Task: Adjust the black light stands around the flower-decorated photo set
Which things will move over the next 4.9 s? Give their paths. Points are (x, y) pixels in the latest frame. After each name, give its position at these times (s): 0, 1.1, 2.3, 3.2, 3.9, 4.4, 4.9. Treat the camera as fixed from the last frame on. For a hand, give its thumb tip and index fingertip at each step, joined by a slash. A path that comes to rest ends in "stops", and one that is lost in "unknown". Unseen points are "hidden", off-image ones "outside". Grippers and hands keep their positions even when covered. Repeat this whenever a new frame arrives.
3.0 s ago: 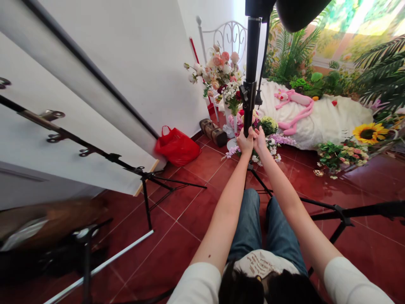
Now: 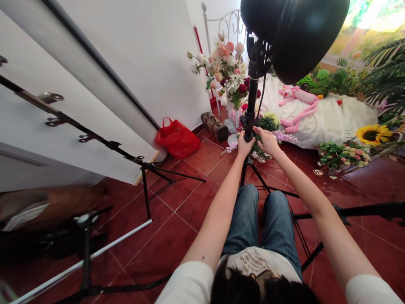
black light stand with dome lamp: (251, 114) (251, 114) (256, 129) stops
black light stand with boxy LED light: (386, 210) (386, 210) (386, 210) outside outside outside outside
left hand: (255, 137)/(248, 136) (254, 140)/(248, 136) (336, 185)/(335, 179) outside outside outside outside
right hand: (258, 141)/(253, 128) (254, 133)/(251, 126) (366, 230)/(364, 225) outside/(401, 229) outside outside outside

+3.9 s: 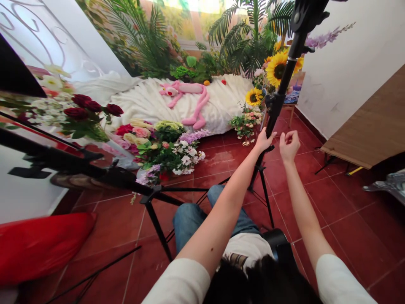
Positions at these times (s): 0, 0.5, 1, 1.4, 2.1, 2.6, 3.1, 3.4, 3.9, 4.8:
black light stand with dome lamp: (82, 168) (82, 168) (82, 168) (82, 168) (82, 168) (82, 168) (82, 168) (82, 168) (82, 168) (34, 153)
black light stand with boxy LED light: (276, 107) (278, 101) (275, 105) (275, 109) (273, 113) (274, 113) (274, 115) (273, 117) (274, 113) (240, 152)
left hand: (277, 132)/(271, 133) (275, 134)/(272, 132) (276, 141)/(270, 131) (271, 141)/(269, 137) (275, 136)/(271, 135) (275, 137)/(271, 136) (274, 137)/(271, 136) (274, 137)/(271, 137) (273, 137)/(271, 135) (107, 164)/(89, 166)
right hand: (283, 133)/(284, 136) (264, 109)/(269, 90) (261, 128)/(264, 118) (262, 131)/(264, 118) (273, 153)/(272, 146) (269, 147)/(272, 154) (272, 145)/(271, 154) (270, 148)/(270, 155) (270, 144)/(270, 157) (212, 151)/(217, 163)

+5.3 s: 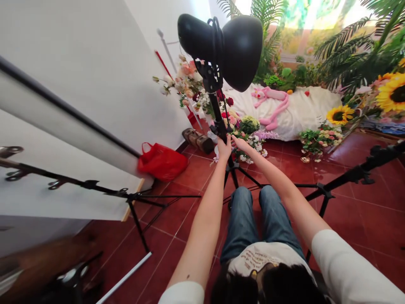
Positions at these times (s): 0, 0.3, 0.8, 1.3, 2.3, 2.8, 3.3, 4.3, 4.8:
black light stand with dome lamp: (218, 116) (214, 115) (213, 116) (213, 115) (212, 115) (206, 102) (209, 106) stops
right hand: (229, 136)/(231, 142) (229, 133)/(227, 138) (232, 134)/(233, 137) (228, 135)/(230, 138) (215, 137)/(219, 135) (207, 110)/(211, 101) (224, 126)/(224, 129) (228, 130)/(230, 132) unknown

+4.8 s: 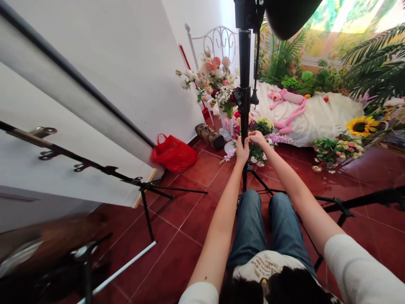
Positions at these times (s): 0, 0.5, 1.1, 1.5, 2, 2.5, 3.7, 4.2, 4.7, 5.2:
black light stand with dome lamp: (244, 108) (245, 107) (245, 108) (245, 110) (269, 143) stops
black light stand with boxy LED light: (386, 196) (386, 196) (386, 196) (386, 196) (386, 196) (386, 196) outside outside outside outside
left hand: (247, 138)/(248, 141) (247, 138)/(248, 141) (248, 136)/(248, 141) (248, 137)/(248, 139) (264, 164)/(254, 157) (370, 185)/(367, 178) outside/(404, 184) outside/(402, 185) (396, 193)/(400, 183) outside/(403, 187)

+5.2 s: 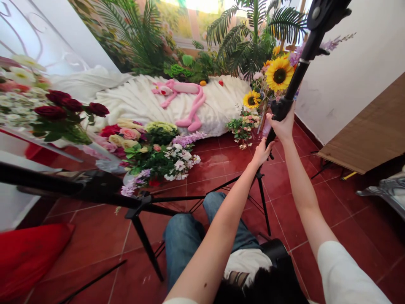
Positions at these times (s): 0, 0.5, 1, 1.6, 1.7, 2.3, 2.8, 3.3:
left hand: (274, 141)/(271, 142) (274, 143)/(271, 144) (273, 143)/(271, 143) (273, 143)/(271, 143) (274, 143)/(271, 143) (273, 143)/(269, 144) (272, 143)/(269, 145) (265, 149)/(264, 149)
right hand: (265, 113)/(280, 98) (274, 142)/(280, 135) (272, 152)/(270, 165) (275, 154)/(272, 163) (275, 155)/(273, 162) (268, 156)/(273, 161) (268, 155)/(269, 162) (269, 151)/(269, 160)

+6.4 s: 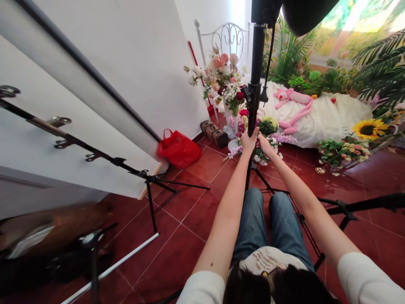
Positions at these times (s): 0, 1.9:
black light stand with dome lamp: (254, 103) (253, 117)
left hand: (258, 127)/(255, 135) (253, 136)/(252, 137)
right hand: (255, 131)/(257, 139) (247, 140)/(254, 123)

